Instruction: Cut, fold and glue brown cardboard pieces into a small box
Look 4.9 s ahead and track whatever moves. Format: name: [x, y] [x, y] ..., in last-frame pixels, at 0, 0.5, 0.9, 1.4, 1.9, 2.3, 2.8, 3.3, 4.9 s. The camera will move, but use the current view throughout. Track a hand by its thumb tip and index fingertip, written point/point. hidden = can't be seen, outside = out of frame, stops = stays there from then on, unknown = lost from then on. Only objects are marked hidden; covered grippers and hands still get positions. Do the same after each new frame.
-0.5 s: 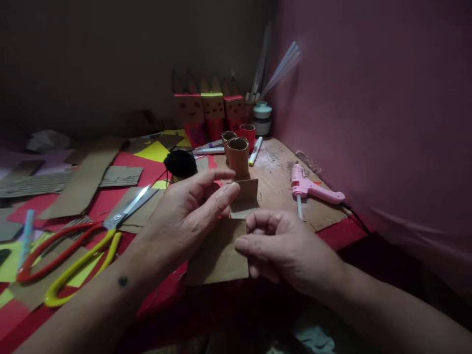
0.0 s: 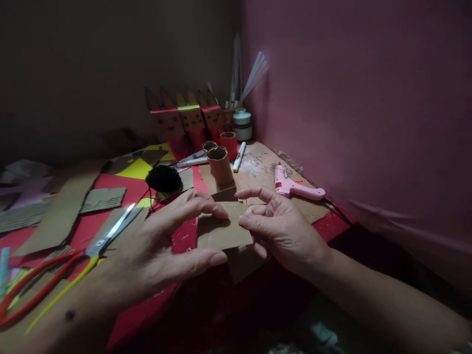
creased cardboard strip with end flaps: [240, 256] [248, 238] [246, 246] [244, 249] [243, 251] [244, 252] [245, 253] [245, 254] [245, 244]
wide folded cardboard piece: [224, 226] [220, 228] [230, 223] [232, 223] [234, 223] [234, 223] [234, 223] [237, 221] [244, 210]
left hand: [231, 251]/[226, 224] [236, 234]/[226, 219] [248, 226]/[235, 209] unknown
right hand: [234, 216]/[238, 198] [281, 254]/[261, 244] [270, 254]/[252, 254] [260, 253]/[254, 259] [260, 254]/[253, 262] [261, 254]/[254, 265] [263, 254]/[255, 267] [261, 254]/[255, 267] [264, 258]/[259, 269]

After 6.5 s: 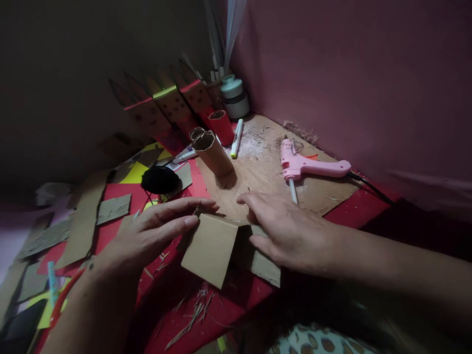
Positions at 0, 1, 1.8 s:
left hand: [201, 219]/[213, 207] [212, 217]/[217, 219] [213, 214]/[217, 225]
right hand: [254, 233]/[237, 210] [241, 227]/[238, 227] [247, 219]/[242, 226]

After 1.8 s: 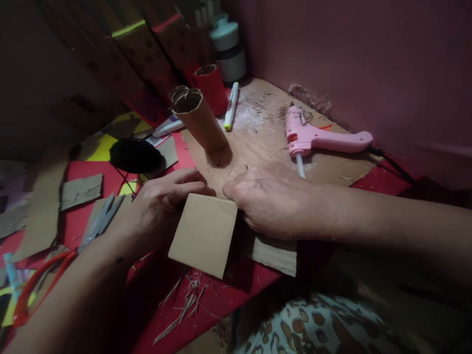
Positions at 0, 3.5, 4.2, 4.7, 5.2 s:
creased cardboard strip with end flaps: [254, 246] hidden hidden [251, 235] [255, 243]
wide folded cardboard piece: [204, 234] hidden hidden [207, 215] [213, 233]

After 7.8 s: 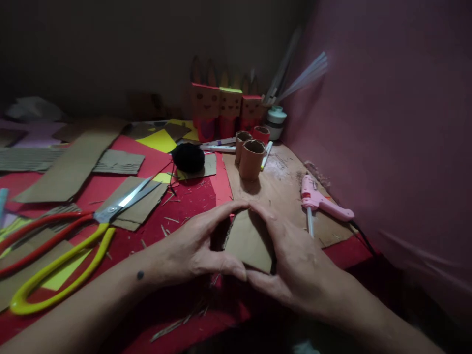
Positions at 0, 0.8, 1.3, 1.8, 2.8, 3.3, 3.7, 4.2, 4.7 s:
creased cardboard strip with end flaps: [230, 236] [289, 257] [290, 255] [286, 253] [303, 259] [293, 233] [291, 225] [279, 208] [268, 208]
wide folded cardboard piece: [249, 242] [257, 241] [256, 242] [254, 244] [268, 258] [260, 232] [258, 223] [254, 220] [264, 238]
left hand: [252, 271]/[256, 205] [248, 266]/[254, 211] [255, 270]/[259, 211] [259, 277]/[263, 217] [258, 291]/[272, 226] [253, 262]/[260, 201] [254, 249]/[248, 193] [255, 234]/[238, 188] [283, 264]/[283, 220]
right hand: [241, 270]/[245, 202] [294, 282]/[300, 213] [279, 284]/[298, 207] [275, 282]/[303, 212] [322, 254]/[291, 218] [326, 214]/[297, 199] [305, 245]/[286, 201] [277, 210]/[274, 218] [259, 208]/[255, 208]

